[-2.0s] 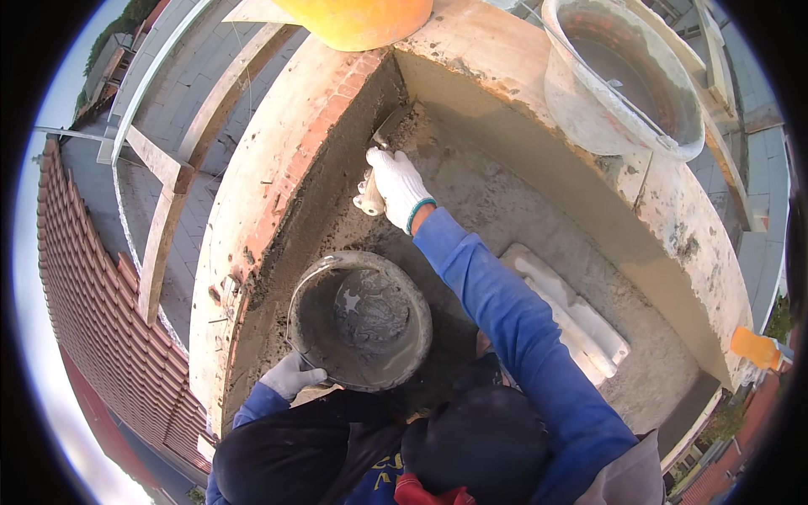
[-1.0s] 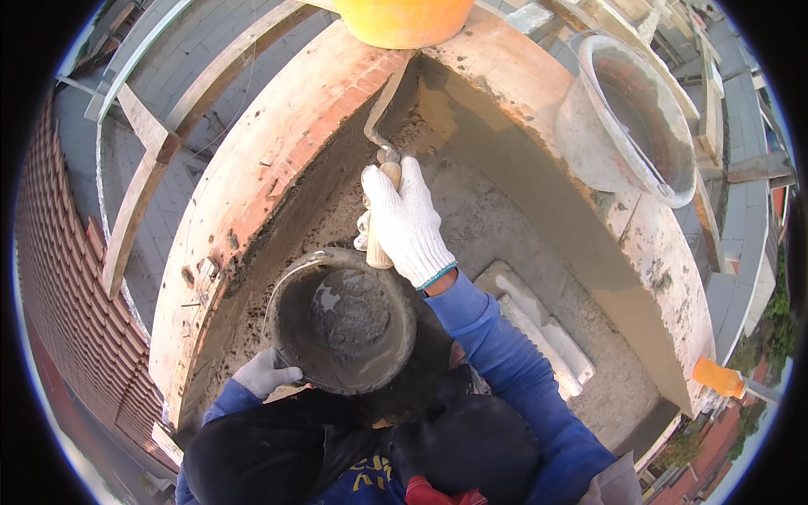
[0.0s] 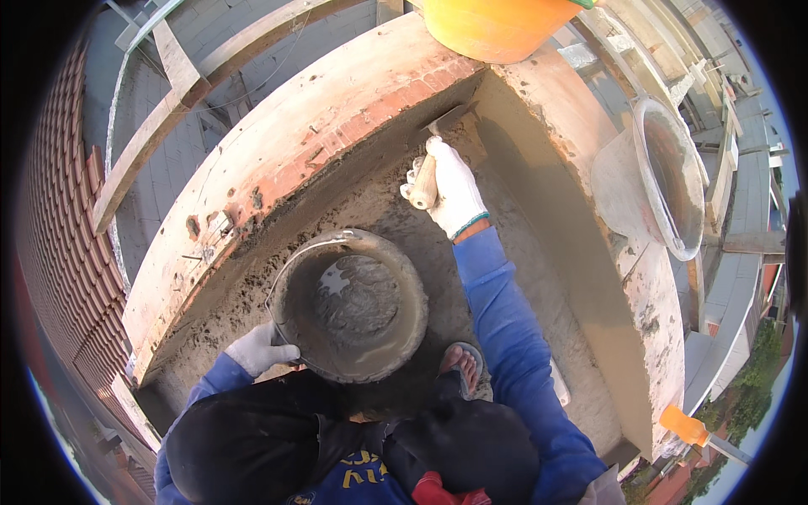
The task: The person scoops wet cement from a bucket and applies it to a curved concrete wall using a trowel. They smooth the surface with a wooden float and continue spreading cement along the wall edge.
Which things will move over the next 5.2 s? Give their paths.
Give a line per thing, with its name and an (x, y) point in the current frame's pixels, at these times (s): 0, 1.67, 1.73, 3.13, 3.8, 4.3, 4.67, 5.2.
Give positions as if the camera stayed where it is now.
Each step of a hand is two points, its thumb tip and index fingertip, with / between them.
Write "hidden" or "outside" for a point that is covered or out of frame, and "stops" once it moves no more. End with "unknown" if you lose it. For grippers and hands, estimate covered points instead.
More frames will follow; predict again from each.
pointed trowel with wooden handle: (433, 130) (394, 299) (391, 297) (381, 285) (318, 214) (275, 283) (217, 441) (215, 489)
left hand: (297, 354)/(302, 337) (306, 333)/(292, 309) (307, 328)/(294, 304) (302, 396)/(306, 384) (337, 488)/(338, 484) outside outside outside
right hand: (432, 141)/(428, 147) (429, 313)/(424, 296) (422, 311)/(415, 300) (426, 331)/(440, 302) (377, 227)/(370, 213) (285, 299)/(294, 278) (230, 448)/(223, 439) (224, 491)/(218, 483)

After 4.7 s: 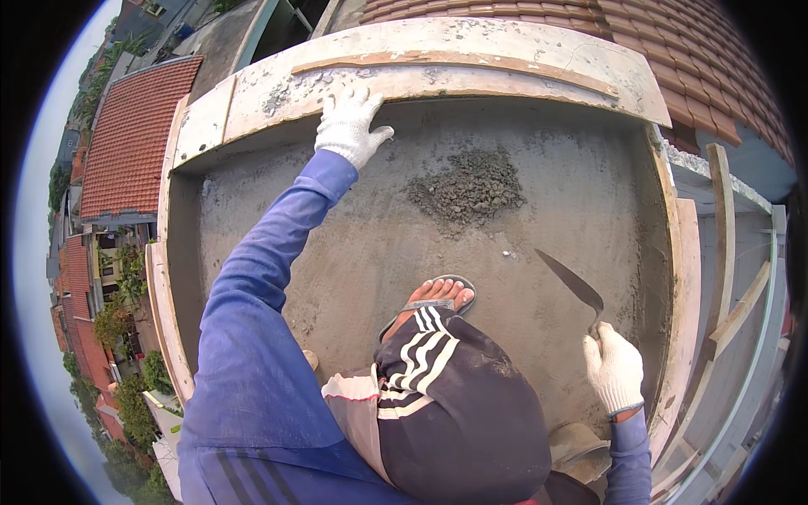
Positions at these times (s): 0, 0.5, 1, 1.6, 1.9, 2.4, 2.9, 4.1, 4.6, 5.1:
pointed trowel with wooden handle: (597, 307) (497, 119) (569, 147) (570, 153) (532, 160) (512, 140) (563, 167) (553, 169) (571, 146) (618, 269)
left hand: (385, 132)/(375, 98) (394, 113)/(390, 89) (394, 110)/(392, 91) (394, 109)/(390, 90) (383, 114)/(375, 82) (369, 116)/(357, 89) (377, 115)/(370, 94) (373, 230)/(351, 201) (370, 230)/(349, 201) (363, 230)/(350, 202)
right hand: (590, 341)/(600, 337) (495, 144)/(510, 144) (561, 174)/(571, 171) (562, 175)/(574, 180) (521, 189)/(535, 183) (500, 165)/(517, 171) (543, 195)/(556, 191) (534, 193)/(549, 188) (559, 170)/(574, 171) (607, 295)/(618, 302)

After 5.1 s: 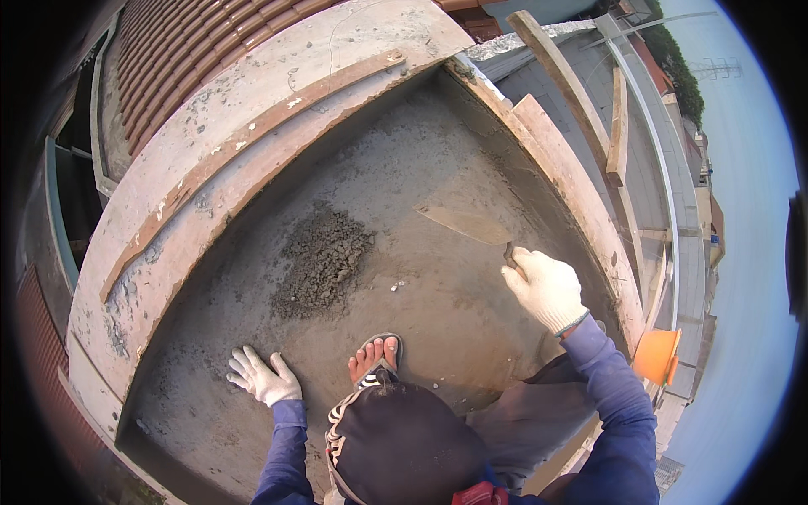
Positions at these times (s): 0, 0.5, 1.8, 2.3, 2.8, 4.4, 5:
pointed trowel with wooden handle: (504, 241) (627, 290) (575, 388) (560, 399) (560, 388) (406, 169) (372, 117)
small grey cement bucket: (563, 346) (563, 346) (573, 365) (568, 359) stops
left hand: (273, 357)/(242, 347) (264, 358)/(235, 347) (570, 373)/(577, 346) (557, 366)/(568, 336) (490, 329)/(478, 311) (338, 96)/(390, 70) (323, 97)/(376, 65)
right hand: (510, 273)/(523, 268) (619, 312)/(628, 313) (570, 400)/(571, 401) (563, 410)/(554, 416) (563, 401)/(554, 398) (407, 177)/(389, 182) (390, 137)/(364, 143)

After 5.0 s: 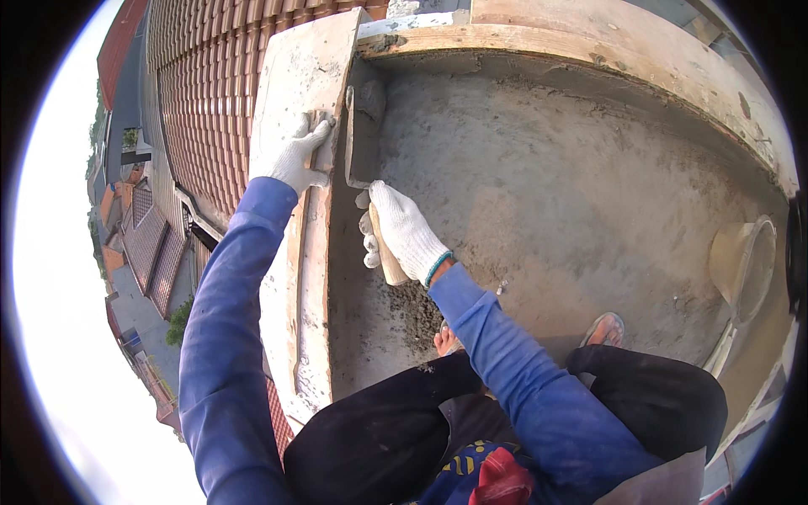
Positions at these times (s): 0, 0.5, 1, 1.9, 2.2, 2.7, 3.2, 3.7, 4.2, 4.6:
pointed trowel with wooden handle: (352, 182) (376, 143) (357, 137) (366, 148) (353, 150) (374, 199) (415, 146) (386, 155) (745, 172) (777, 358)
left hand: (322, 184)/(329, 119) (325, 183)/(330, 121) (322, 184)/(328, 122) (322, 185)/(327, 123) (324, 184)/(329, 124) (324, 184)/(327, 123) (327, 182)/(337, 118) (326, 181)/(338, 119) (321, 177)/(334, 114) (307, 170)/(320, 110)
right hand: (382, 181)/(369, 203) (398, 148)/(383, 167) (381, 136)/(370, 162) (389, 139)/(387, 168) (378, 145)/(375, 173) (395, 198)/(397, 218) (399, 163)/(416, 169) (379, 180)/(385, 184) (785, 238)/(764, 214) (767, 365)/(762, 363)

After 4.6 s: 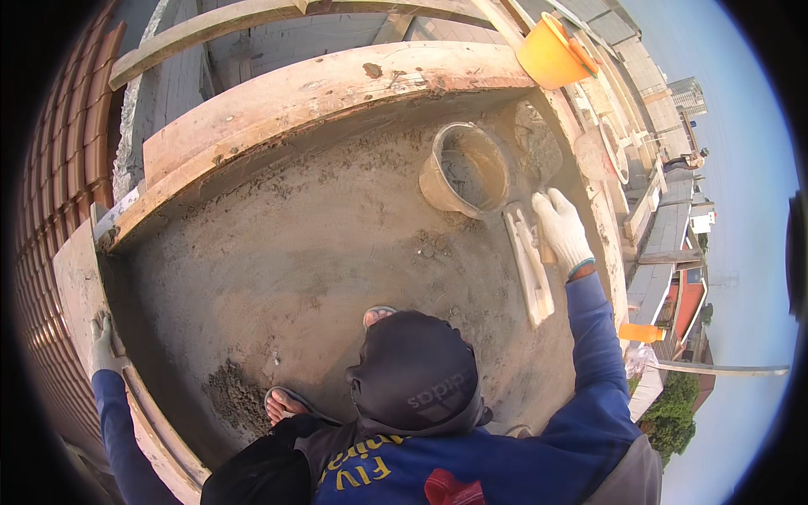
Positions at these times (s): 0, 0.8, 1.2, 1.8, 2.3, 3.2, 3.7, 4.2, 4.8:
pointed trowel with wooden handle: (542, 182) (478, 194) stops
long wooden float: (528, 264) (520, 257) (501, 282) (345, 242) (142, 328) (155, 363) (161, 371) (156, 376) (157, 363)
left hand: (119, 369)/(100, 316) (108, 368)/(84, 315) (113, 375)/(88, 321) (126, 362)/(105, 311) (134, 352)/(114, 311) (126, 360)/(111, 318) stops
right hand: (532, 198)/(532, 201) (525, 281)/(543, 271) (504, 298)/(513, 290) (395, 263)/(399, 230) (137, 291)/(148, 303) (148, 357)/(163, 368) (154, 364)/(168, 376) (148, 365)/(163, 374) (152, 355)/(165, 368)

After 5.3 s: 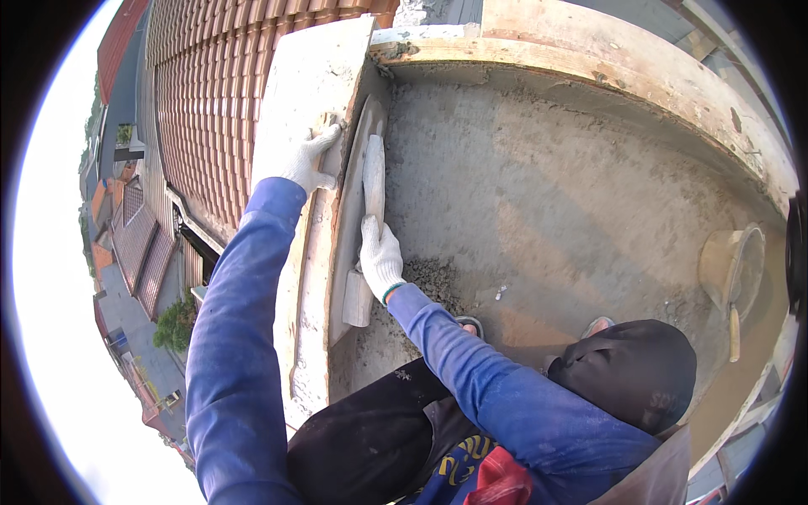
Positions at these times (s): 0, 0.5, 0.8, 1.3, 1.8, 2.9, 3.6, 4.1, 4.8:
long wooden float: (362, 220) (362, 201) (366, 206) (390, 201) (360, 203) (361, 217) (366, 211) (382, 213) (400, 220)
left hand: (327, 186)/(335, 128) (322, 184)/(333, 128) (326, 186)/(335, 126) (328, 188)/(339, 129) (324, 189)/(334, 129) (329, 185)/(339, 125) (330, 178)/(342, 124) (331, 181)/(345, 124) (337, 171)/(338, 122)
right hand: (366, 218)/(358, 238) (366, 193)/(363, 213) (380, 194)/(369, 215) (404, 181)/(384, 197) (368, 192)/(361, 207) (364, 216)/(360, 233) (370, 188)/(364, 207) (399, 191)/(385, 200) (418, 186)/(402, 194)

